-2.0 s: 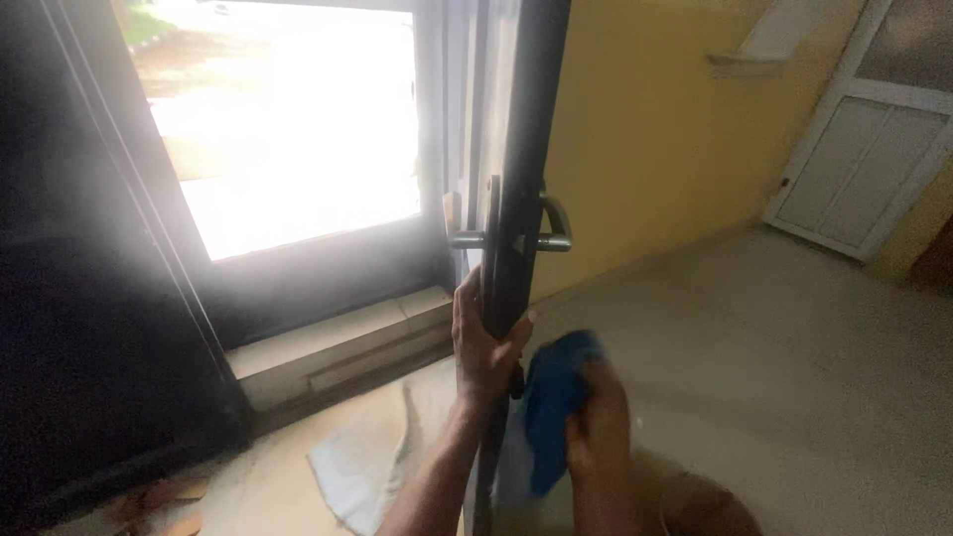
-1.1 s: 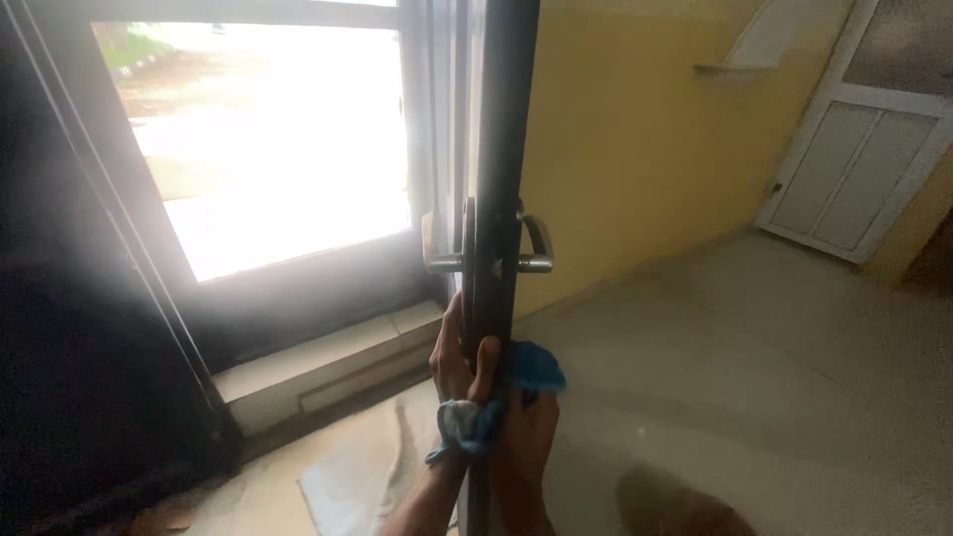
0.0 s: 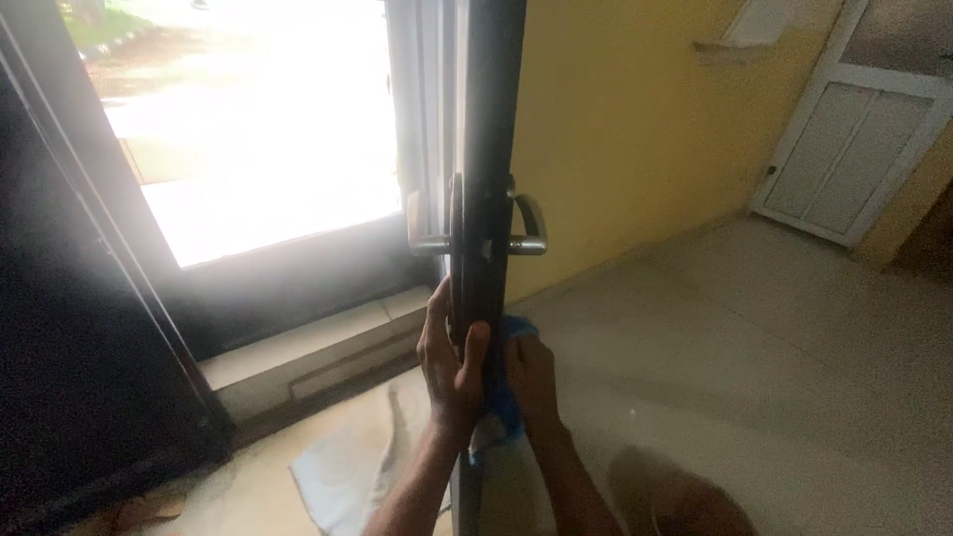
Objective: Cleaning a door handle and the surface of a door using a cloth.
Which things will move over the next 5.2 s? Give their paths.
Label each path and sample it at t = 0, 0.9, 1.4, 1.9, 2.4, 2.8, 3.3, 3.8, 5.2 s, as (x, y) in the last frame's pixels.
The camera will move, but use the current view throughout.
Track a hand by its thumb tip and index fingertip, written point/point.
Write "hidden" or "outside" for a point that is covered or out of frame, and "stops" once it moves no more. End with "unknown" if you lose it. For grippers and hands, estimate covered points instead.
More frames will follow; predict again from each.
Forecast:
blue cleaning cloth: (505, 380) (499, 389) (506, 381) (506, 374) (495, 399) (492, 406) (493, 421) (503, 347) (505, 376)
right hand: (509, 338)/(508, 352) (482, 323)/(478, 330) (484, 317)/(482, 319) (485, 316)/(479, 318) (508, 376)/(495, 376) (504, 378)/(502, 372) (506, 384)/(511, 376) (517, 326)/(503, 315) (503, 346)/(480, 352)

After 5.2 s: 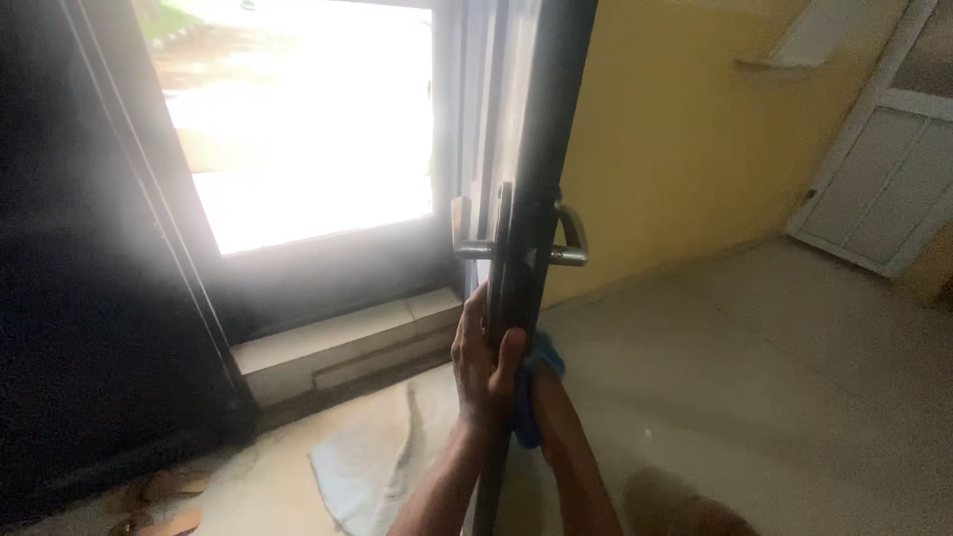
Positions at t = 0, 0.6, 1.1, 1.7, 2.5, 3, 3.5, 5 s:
blue cleaning cloth: (530, 384) (539, 363) (529, 392) (531, 381) (535, 398) (536, 383) (532, 419) (540, 388)
right hand: (530, 354)/(505, 359) (533, 358)/(530, 357) (519, 411)/(526, 388) (520, 385)/(526, 364) (530, 300)/(514, 302) (539, 358)/(538, 352) (536, 337)/(526, 330) (510, 398)/(534, 387)

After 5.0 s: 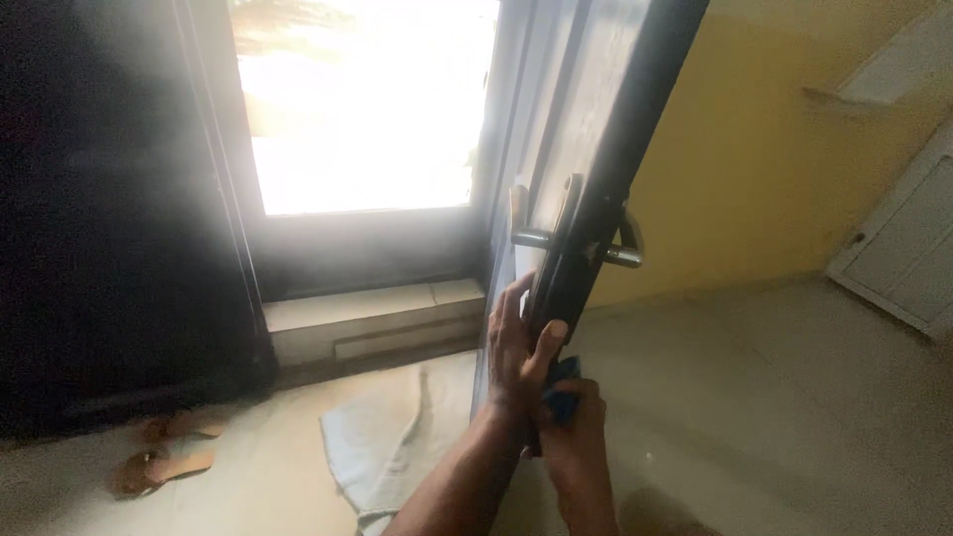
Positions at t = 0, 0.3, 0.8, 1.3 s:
blue cleaning cloth: (563, 390) (556, 427) (559, 426) (563, 410)
right hand: (532, 395)/(557, 388) (569, 407)/(553, 416) (563, 419)/(560, 420) (548, 401)/(560, 397)

